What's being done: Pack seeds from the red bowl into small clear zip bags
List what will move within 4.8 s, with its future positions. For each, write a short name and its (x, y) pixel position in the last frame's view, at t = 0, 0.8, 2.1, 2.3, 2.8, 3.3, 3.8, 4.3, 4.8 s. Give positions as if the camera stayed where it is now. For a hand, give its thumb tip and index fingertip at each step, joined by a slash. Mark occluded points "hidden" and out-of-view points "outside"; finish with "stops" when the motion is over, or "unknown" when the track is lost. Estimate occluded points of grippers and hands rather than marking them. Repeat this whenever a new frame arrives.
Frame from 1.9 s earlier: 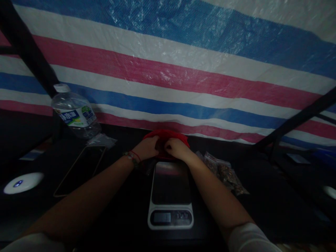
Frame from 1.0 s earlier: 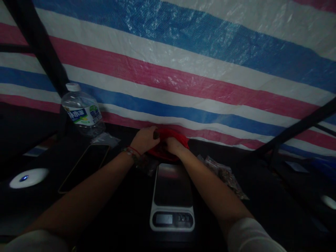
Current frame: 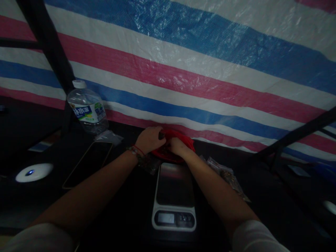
small clear plastic cup: (161, 135) (168, 144) (166, 147) (167, 148) (168, 147) (171, 149) (176, 176) (179, 181) (179, 181)
left hand: (164, 138)/(162, 134) (173, 149)/(172, 146) (169, 150)/(166, 150) (170, 151)/(168, 150) (172, 151)/(173, 150) (176, 156)/(181, 146) (177, 183)/(187, 168) (158, 168)/(163, 157) (151, 179)/(162, 161)
right hand: (168, 147)/(166, 148) (174, 144)/(168, 143) (180, 155)/(179, 153) (177, 150)/(176, 149) (173, 147)/(169, 146) (189, 143)/(183, 141) (195, 157)/(189, 154) (198, 156)/(192, 153) (197, 158)/(191, 155)

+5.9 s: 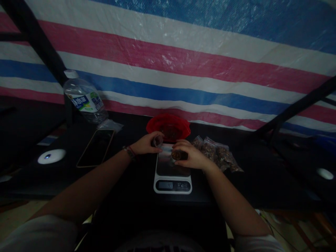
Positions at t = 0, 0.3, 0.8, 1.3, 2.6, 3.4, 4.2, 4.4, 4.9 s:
small clear plastic cup: (177, 155) (178, 144) (166, 137) (169, 135) hidden (175, 157) stops
small clear zip bag: (157, 142) (161, 143) (158, 140) (158, 139) hidden (156, 128) (187, 116) (186, 118) (184, 119)
left hand: (162, 151)/(164, 139) (167, 151)/(167, 139) (168, 148)/(167, 136) (166, 145)/(165, 137) (164, 143)/(165, 132) (167, 133)/(162, 129) (188, 123)/(190, 116) (184, 115)/(182, 116) (179, 113)/(175, 115)
right hand: (176, 164)/(171, 152) (175, 149)/(173, 138) (165, 142)/(160, 134) (170, 139)/(162, 127) (130, 139)/(129, 140) (159, 134)/(159, 134) (190, 115)/(189, 108) (192, 113)/(189, 116) (191, 116)/(190, 117)

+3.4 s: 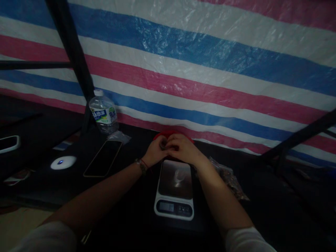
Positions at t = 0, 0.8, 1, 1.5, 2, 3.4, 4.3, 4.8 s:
small clear zip bag: (164, 145) (193, 137) (192, 139) (190, 139) (189, 141) (186, 142) (186, 140) (188, 140)
left hand: (173, 150)/(169, 145) (194, 143)/(196, 136) (191, 135)/(189, 135) (186, 133)/(182, 134) (185, 132)/(181, 135) (187, 137)/(186, 140) (184, 135)/(183, 137) (188, 137)/(186, 135)
right hand: (166, 151)/(165, 151) (196, 136)/(196, 129) (198, 134)/(196, 136) (197, 137)/(196, 137) (196, 137)/(196, 138) (190, 139)/(187, 139) (191, 137)/(190, 139) (194, 134)/(193, 138)

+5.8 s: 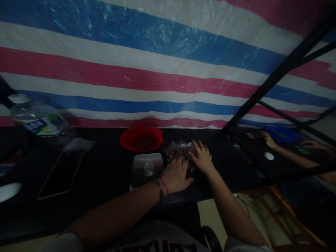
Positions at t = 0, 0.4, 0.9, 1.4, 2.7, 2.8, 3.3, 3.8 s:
small clear zip bag: (188, 149) (186, 149) (186, 149) (202, 154) (205, 151) stops
left hand: (194, 180)/(190, 162) (181, 172)/(187, 156) (185, 181)/(189, 162) (188, 177)/(186, 159) unknown
right hand: (189, 153)/(193, 142) (188, 155)/(190, 147) (183, 143)/(183, 143) (206, 147)/(206, 145) (199, 197)/(190, 188) (190, 185)/(181, 180) (157, 137)/(154, 137) (165, 138)/(161, 136)

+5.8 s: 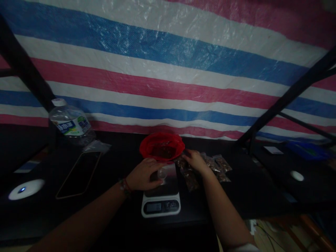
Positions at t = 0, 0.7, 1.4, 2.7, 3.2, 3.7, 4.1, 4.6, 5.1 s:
small clear zip bag: (182, 163) (183, 160) (186, 135) (165, 143) (165, 144) (163, 147) (159, 144) (164, 140) (169, 141)
left hand: (162, 183)/(168, 165) (152, 157)/(158, 152) (172, 142)/(173, 143) (167, 145)/(167, 149) (166, 147)/(166, 151) (159, 143)/(157, 148) (156, 137)/(155, 142) (159, 136)/(159, 136) (162, 141)/(160, 146)
right hand: (183, 155)/(184, 152) (183, 154)/(183, 154) (191, 128)/(190, 135) (163, 139)/(163, 147) (163, 140)/(163, 147) (165, 147)/(164, 152) (166, 145)/(164, 135) (167, 147)/(165, 143) unknown

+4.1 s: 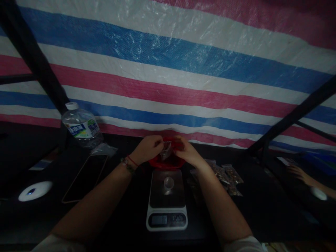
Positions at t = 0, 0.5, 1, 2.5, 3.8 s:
small clear zip bag: (166, 150) (172, 146) (177, 147) (169, 151) (174, 146)
left hand: (163, 143)/(162, 148) (166, 142)/(166, 141) (169, 148)/(167, 152) (166, 155)/(168, 150) (168, 145)/(168, 142)
right hand: (174, 152)/(172, 142) (174, 154)/(172, 150) unknown

